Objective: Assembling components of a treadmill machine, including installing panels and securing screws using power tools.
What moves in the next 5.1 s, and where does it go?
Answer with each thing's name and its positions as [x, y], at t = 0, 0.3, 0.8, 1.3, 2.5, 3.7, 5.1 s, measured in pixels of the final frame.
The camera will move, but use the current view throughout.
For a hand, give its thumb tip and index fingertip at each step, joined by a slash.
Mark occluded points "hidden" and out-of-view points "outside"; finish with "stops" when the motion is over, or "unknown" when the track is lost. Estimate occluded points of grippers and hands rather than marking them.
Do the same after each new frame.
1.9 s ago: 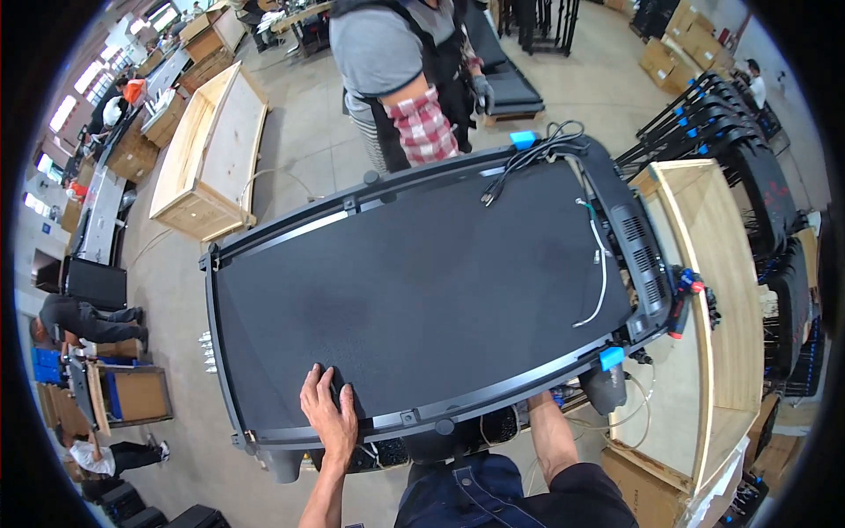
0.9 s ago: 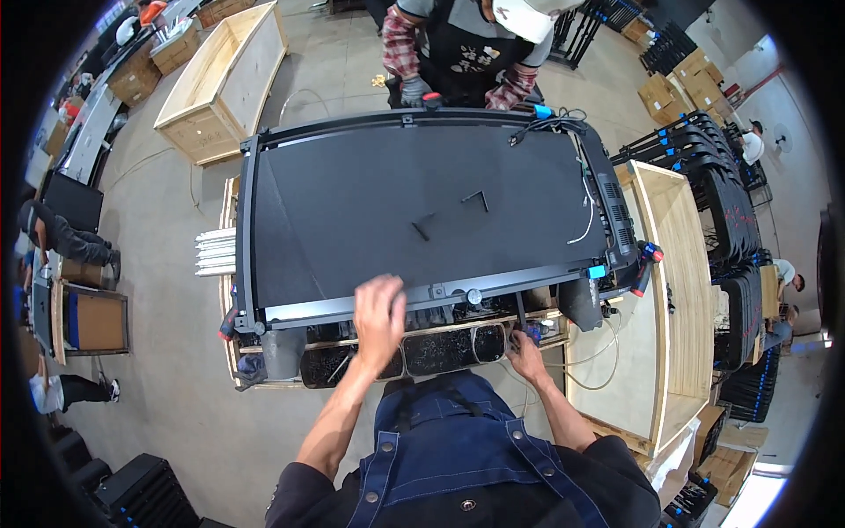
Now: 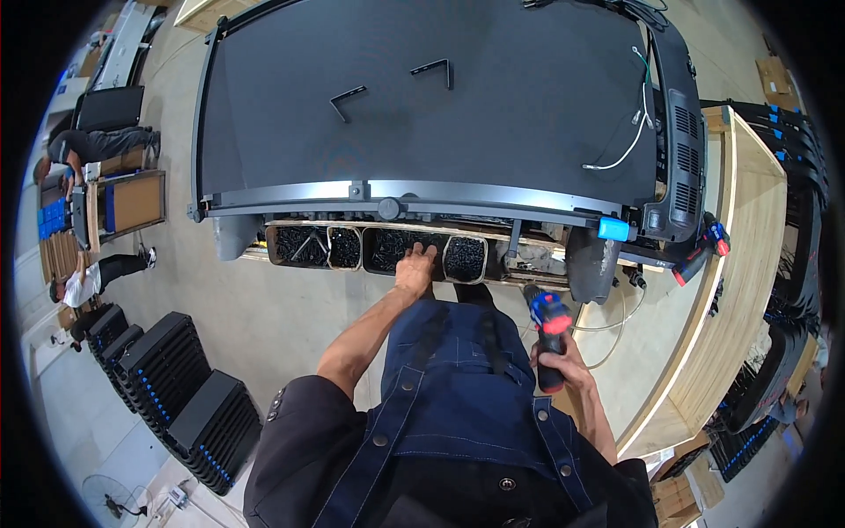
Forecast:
blue and red cordless drill: [549, 327] [526, 315] [546, 313] [541, 303] [518, 302] [643, 316] [647, 277]
black L-shaped bracket: [342, 100] [342, 100] [342, 100] [342, 100] [342, 100] [355, 80] [573, 193]
left hand: [429, 266]/[430, 254] [457, 264]/[456, 253] [457, 262]/[463, 251] [462, 267]/[467, 252] [429, 240]/[432, 207] [349, 89]/[334, 92] [565, 187]/[569, 175]
right hand: [537, 357]/[544, 319] [522, 334]/[525, 320] [533, 334]/[537, 320] [530, 327]/[536, 310] [493, 330]/[498, 303] [617, 333]/[634, 299] [630, 304]/[639, 278]

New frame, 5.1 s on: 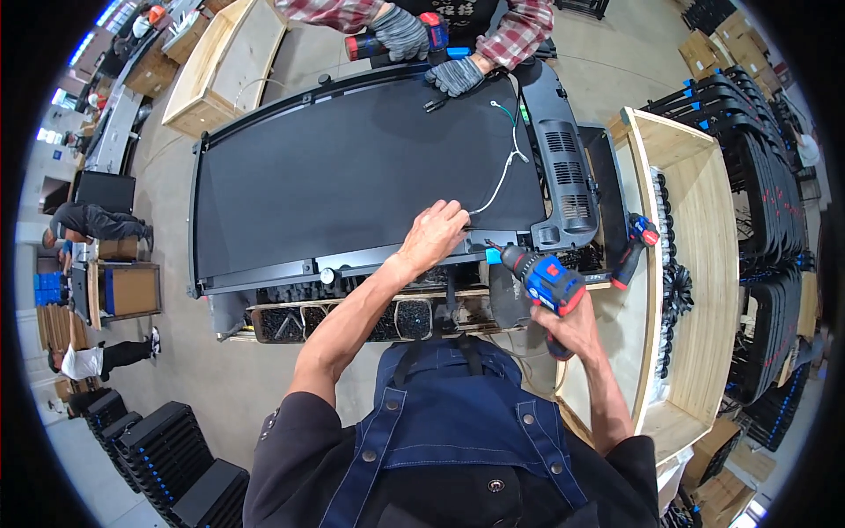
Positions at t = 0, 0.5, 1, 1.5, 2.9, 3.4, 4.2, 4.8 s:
blue and red cordless drill: [549, 284] [520, 246] [518, 248] [501, 266] [543, 320] [511, 331] [511, 340] [533, 325]
left hand: [462, 235]/[461, 225] [464, 233]/[464, 224] [467, 234]/[465, 225] [465, 232]/[466, 226] [420, 328]/[421, 324] [413, 331]/[411, 319] [429, 317]/[434, 308] [451, 293]/[461, 276]
right hand: [538, 311]/[542, 287] [534, 273]/[539, 271] [532, 275]/[536, 267] [517, 276]/[519, 257] [537, 349]/[539, 331] [503, 359]/[507, 340] [496, 369]/[497, 348] [512, 353]/[517, 333]

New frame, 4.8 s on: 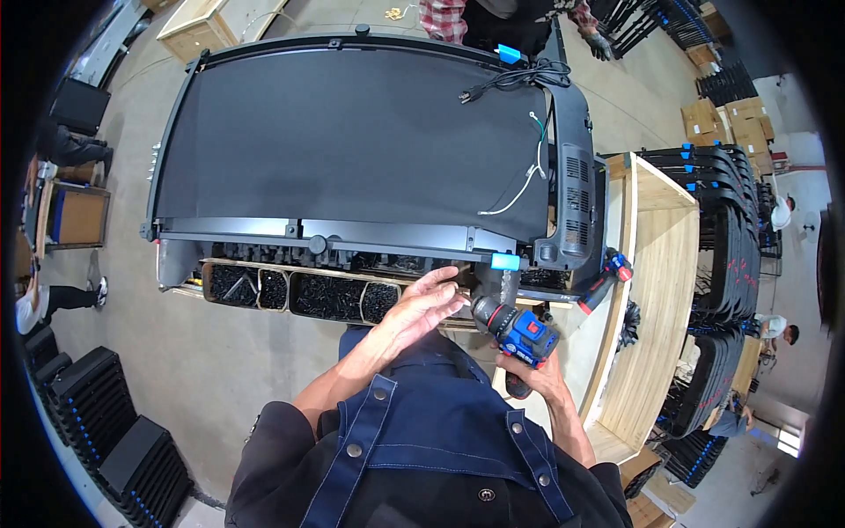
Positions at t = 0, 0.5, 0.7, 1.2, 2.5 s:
blue and red cordless drill: [522, 335] [533, 274] [528, 268] [527, 269] [429, 312]
left hand: [449, 289]/[456, 272] [483, 263]/[498, 270] [479, 258]/[496, 267] [477, 280]/[489, 285] [282, 252]/[285, 244]
right hand: [498, 359]/[503, 340] [524, 303]/[531, 281] [524, 298]/[531, 280] [533, 286]/[536, 273] [417, 313]/[429, 299]

